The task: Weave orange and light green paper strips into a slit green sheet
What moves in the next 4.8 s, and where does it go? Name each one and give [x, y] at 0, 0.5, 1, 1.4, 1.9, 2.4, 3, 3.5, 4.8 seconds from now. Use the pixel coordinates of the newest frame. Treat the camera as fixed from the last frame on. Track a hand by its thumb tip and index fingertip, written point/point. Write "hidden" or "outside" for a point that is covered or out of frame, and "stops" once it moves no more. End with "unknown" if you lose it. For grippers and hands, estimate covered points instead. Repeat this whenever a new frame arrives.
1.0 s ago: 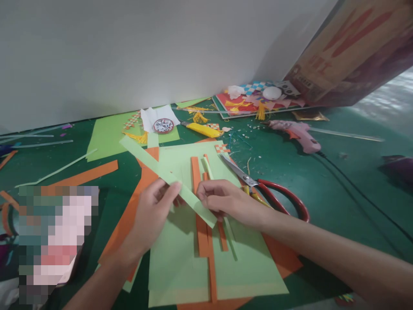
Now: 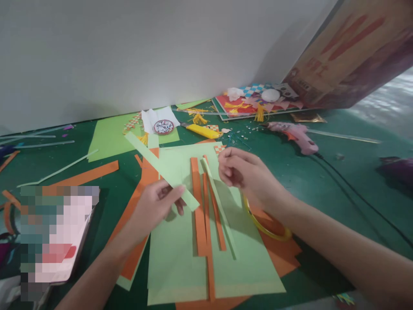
folded light green paper strip: [164, 171] [186, 184] [179, 171] [172, 174] [175, 190] [174, 179] stops
wide light green paper strip: hidden hidden hidden hidden hidden [185, 168] [185, 168] [190, 202] [196, 196]
wide orange paper strip: [198, 207] [198, 207] [198, 207] [197, 206] [200, 203] [196, 170] stops
long narrow orange paper strip: [208, 236] [208, 234] [208, 219] [208, 227] [210, 215] [210, 221] stops
short narrow orange paper strip: [214, 203] [215, 204] [214, 199] [216, 228] stops
thin light green paper strip: [220, 206] [220, 206] [222, 209] [227, 221] stops
left hand: [186, 185]/[179, 199] [195, 202]/[180, 216] [181, 184]/[173, 203] [173, 181]/[162, 199] [175, 201]/[161, 205] [190, 198]/[192, 198] [176, 177]/[180, 184] [173, 176]/[176, 184] [188, 191]/[185, 198]
right hand: [221, 165]/[225, 167] [208, 174]/[203, 176] [206, 175]/[198, 163] [193, 219]/[184, 180] [197, 195]/[189, 180] [189, 215]/[184, 182] [189, 217]/[181, 184] [190, 216]/[179, 178] [192, 182]/[210, 213]

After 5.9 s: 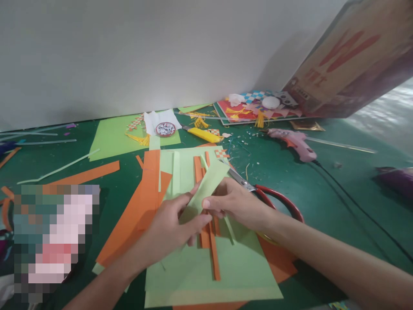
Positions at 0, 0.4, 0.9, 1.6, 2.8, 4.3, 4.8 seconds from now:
wide light green paper strip: [197, 201] [195, 205] [192, 209] [199, 199] [198, 198] [196, 191] [199, 195]
left hand: [211, 215]/[209, 207] [207, 210]/[208, 216] [204, 212]/[201, 216] [206, 206]/[201, 225] [203, 203]/[196, 228] [197, 199]/[197, 225] [201, 204]/[199, 233]
right hand: [197, 204]/[211, 209] [199, 189]/[192, 189] [196, 191]/[187, 196] [195, 189]/[213, 209] [196, 190]/[194, 203] [197, 197]/[203, 205] [202, 188]/[212, 193]

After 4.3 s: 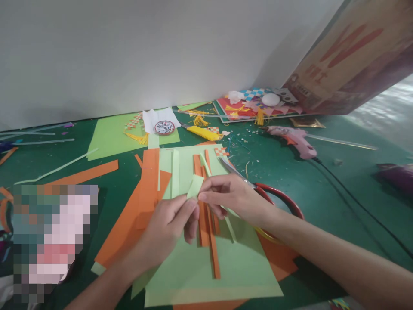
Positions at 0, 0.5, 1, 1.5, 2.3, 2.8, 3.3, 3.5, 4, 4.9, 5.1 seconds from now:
wide light green paper strip: [194, 189] [198, 194] [200, 195] [201, 198] [200, 203] [199, 204] [201, 201] [203, 201] [206, 192] [207, 190] [208, 188]
left hand: [196, 198]/[196, 224] [200, 203]/[198, 232] [202, 205]/[199, 234] [203, 207]/[201, 236] [205, 208]/[203, 239] stops
right hand: [196, 196]/[202, 204] [201, 187]/[211, 192] [195, 193]/[215, 203] [199, 187]/[211, 196] [194, 194]/[213, 204] [195, 196]/[210, 201] [194, 202]/[217, 215] [196, 196]/[222, 210] [194, 198]/[220, 213] [193, 204]/[209, 215] [195, 201]/[214, 214]

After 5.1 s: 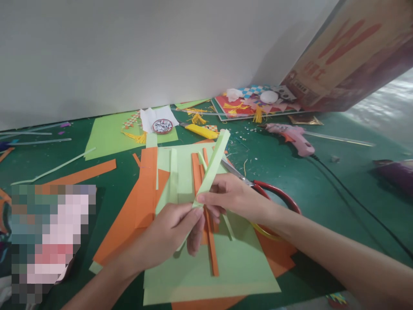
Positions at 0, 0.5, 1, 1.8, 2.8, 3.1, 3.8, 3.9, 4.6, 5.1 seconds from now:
wide light green paper strip: [205, 187] [209, 181] [213, 173] [217, 160] [230, 161] [221, 166] [220, 167] [225, 168] [213, 167] [215, 162]
left hand: [202, 206]/[199, 240] [202, 208]/[199, 241] [201, 206]/[198, 238] [202, 204]/[206, 226] [196, 196]/[196, 212] [194, 191]/[209, 215] [199, 195]/[208, 219] [198, 196]/[209, 222] [208, 208]/[213, 238] [208, 208]/[214, 234]
right hand: [192, 199]/[211, 212] [193, 197]/[212, 211] [194, 199]/[206, 209] [194, 200]/[207, 208] [198, 191]/[194, 198] [195, 190]/[215, 208] [199, 195]/[186, 191] [201, 200]/[188, 196] [192, 192]/[212, 209] [191, 191]/[216, 209]

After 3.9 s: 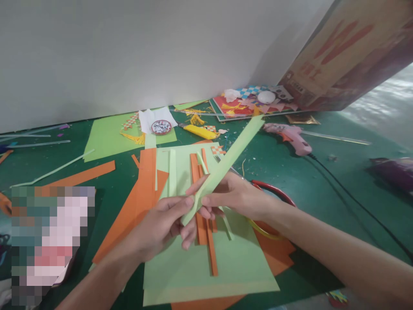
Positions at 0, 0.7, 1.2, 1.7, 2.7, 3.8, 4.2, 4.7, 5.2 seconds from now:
wide light green paper strip: [223, 168] [211, 167] [213, 162] [213, 156] [224, 151] [225, 145] [228, 151] [229, 152] [241, 144]
left hand: [197, 196]/[208, 222] [206, 208]/[211, 238] [207, 208]/[212, 234] [204, 208]/[212, 230] [206, 207]/[210, 226] [201, 202]/[208, 218] [205, 204]/[207, 218] [196, 194]/[209, 218] [199, 196]/[207, 216]
right hand: [199, 200]/[186, 196] [191, 192]/[211, 209] [190, 191]/[215, 209] [189, 198]/[208, 211] [194, 190]/[220, 203] [189, 202]/[207, 207] [191, 197]/[218, 215] [192, 199]/[212, 215] [192, 198]/[205, 207]

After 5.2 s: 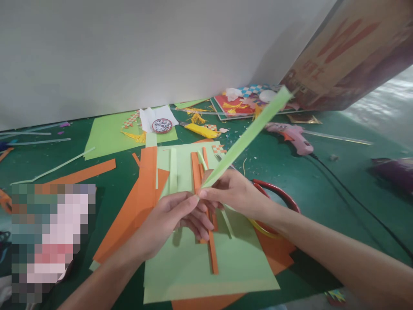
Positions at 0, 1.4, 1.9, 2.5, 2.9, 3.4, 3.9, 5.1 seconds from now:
wide light green paper strip: [243, 142] [229, 151] [194, 156] [211, 161] [214, 163] [214, 161] [220, 157] [217, 161]
left hand: [200, 194]/[208, 215] [198, 193]/[214, 216] [196, 200]/[204, 216] [192, 200]/[193, 216] [196, 197]/[202, 214] [199, 200]/[202, 217] [199, 201]/[201, 219] [197, 202]/[198, 221]
right hand: [193, 196]/[206, 205] [196, 195]/[210, 206] [192, 201]/[202, 200] [191, 193]/[198, 202] [190, 194]/[197, 205] [194, 194]/[200, 200] [193, 195]/[200, 204] [200, 183]/[210, 191]

